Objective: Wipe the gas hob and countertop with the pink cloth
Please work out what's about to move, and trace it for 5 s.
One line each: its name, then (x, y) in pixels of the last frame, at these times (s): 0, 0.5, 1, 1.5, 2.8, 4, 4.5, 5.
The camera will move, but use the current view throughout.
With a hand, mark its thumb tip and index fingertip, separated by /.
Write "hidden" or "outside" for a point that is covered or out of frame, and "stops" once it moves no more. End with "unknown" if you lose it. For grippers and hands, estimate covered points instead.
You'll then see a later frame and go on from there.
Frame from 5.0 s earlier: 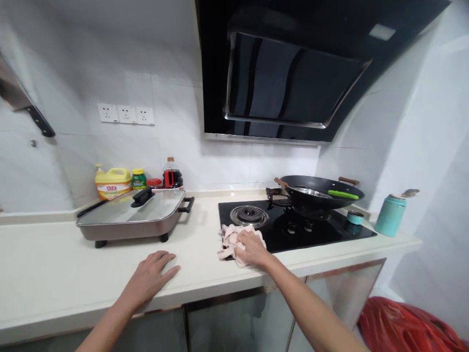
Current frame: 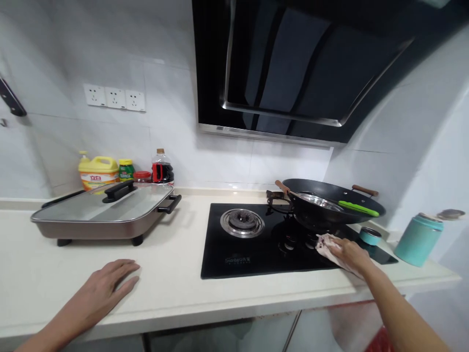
pink cloth: (333, 250) (302, 233) (276, 222) (278, 232) (310, 263) (179, 292) (252, 260) (263, 245)
right hand: (329, 245)/(328, 239) (297, 233)/(297, 235) (272, 223)/(273, 222) (260, 232)/(260, 229) (300, 266)/(301, 256) (176, 269)/(180, 269) (274, 241)/(274, 237) (248, 238)/(257, 234)

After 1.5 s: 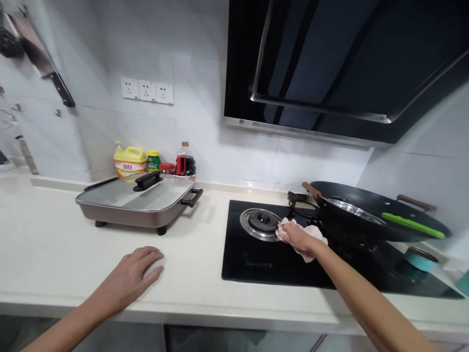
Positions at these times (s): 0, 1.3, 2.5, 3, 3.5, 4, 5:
pink cloth: (302, 238) (342, 278) (201, 288) (274, 264) (285, 249) (264, 250) (296, 233)
left hand: (160, 268)/(163, 258) (158, 264)/(160, 261) (155, 264)/(160, 261) (158, 268)/(163, 262) (158, 269)/(163, 262) (160, 272)/(161, 265) (157, 277)/(160, 268)
right hand: (282, 234)/(281, 231) (330, 280)/(329, 268) (199, 264)/(202, 264) (302, 248)/(300, 243) (269, 240)/(278, 237) (250, 246)/(255, 242) (286, 224)/(291, 226)

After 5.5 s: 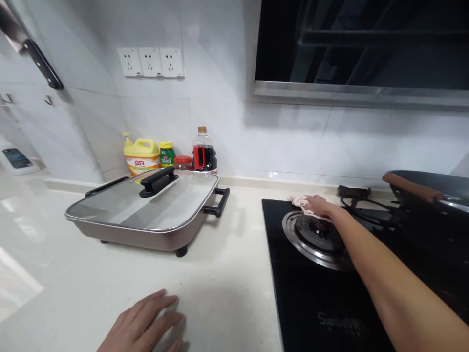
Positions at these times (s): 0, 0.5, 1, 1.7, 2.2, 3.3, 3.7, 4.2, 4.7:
pink cloth: (308, 205) (277, 203) (237, 221) (198, 330) (246, 320) (252, 206) (259, 269) (272, 321) (395, 351)
right hand: (302, 200)/(305, 201) (269, 204)/(272, 198) (223, 230)/(219, 220) (209, 320)/(200, 310) (366, 323)/(350, 305) outside/(394, 325) outside/(395, 325) outside/(398, 325) outside/(432, 327)

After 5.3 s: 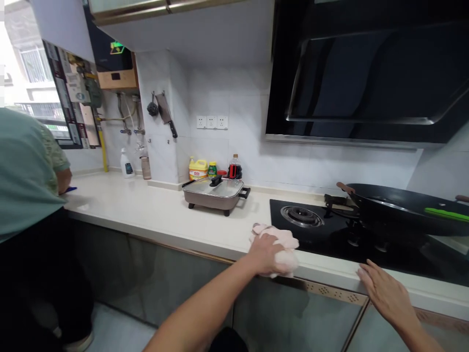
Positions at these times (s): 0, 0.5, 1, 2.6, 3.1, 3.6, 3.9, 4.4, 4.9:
pink cloth: (277, 248) (196, 234) (194, 238) (192, 240) (207, 247) (242, 230) (248, 220) (258, 210) (261, 246)
left hand: (288, 273)/(284, 250) (190, 259)/(198, 227) (182, 253)/(200, 225) (191, 251)/(197, 233) (218, 249)/(215, 231) (253, 225)/(249, 221) (259, 213)/(254, 211) (270, 209)/(265, 206) (273, 236)/(269, 236)

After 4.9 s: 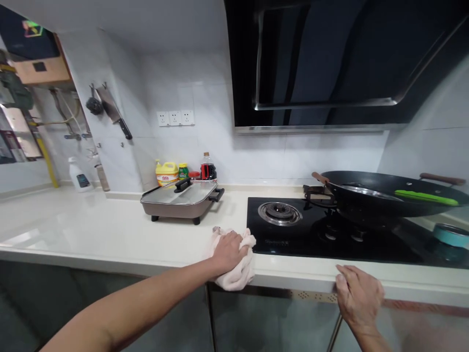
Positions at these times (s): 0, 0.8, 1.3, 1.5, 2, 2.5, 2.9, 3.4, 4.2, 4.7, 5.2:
pink cloth: (234, 259) (279, 240) (288, 257) (248, 257) (193, 267) (292, 282) (241, 277) (152, 269) (277, 274) (297, 288) (266, 276)
left hand: (246, 246)/(243, 245) (306, 237)/(298, 228) (314, 260)/(312, 247) (267, 254)/(269, 241) (220, 265)/(219, 252) (324, 315)/(318, 274) (253, 284)/(255, 267) (155, 286)/(166, 254) (296, 281)/(296, 269) (285, 287)/(292, 270) (230, 244)/(228, 245)
right hand: (339, 276)/(338, 267) (338, 275)/(335, 265) (340, 278)/(342, 268) (340, 279)/(343, 269) (338, 277)/(340, 268) (341, 280)/(341, 270) (342, 284)/(343, 271) (341, 282)/(341, 271) (347, 277)/(342, 268) (294, 286)/(296, 259) (251, 290)/(244, 258)

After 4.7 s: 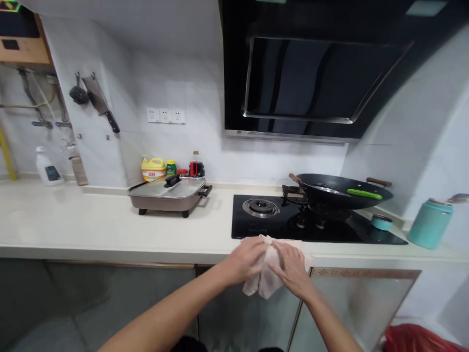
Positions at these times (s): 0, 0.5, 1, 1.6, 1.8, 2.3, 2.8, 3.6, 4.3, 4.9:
pink cloth: (273, 264) (248, 258) (323, 260) (323, 260) (293, 258) (275, 226) (286, 227) (334, 223) (304, 213) (302, 218)
left hand: (263, 263)/(269, 249) (218, 233)/(216, 235) stops
right hand: (271, 263)/(273, 243) (235, 271)/(230, 244) (316, 267)/(311, 243) (316, 254)/(313, 245) (297, 243)/(294, 239) (262, 227)/(265, 217) (286, 227)/(283, 221) (335, 221)/(339, 218) (297, 208)/(302, 214) (302, 213)/(306, 213)

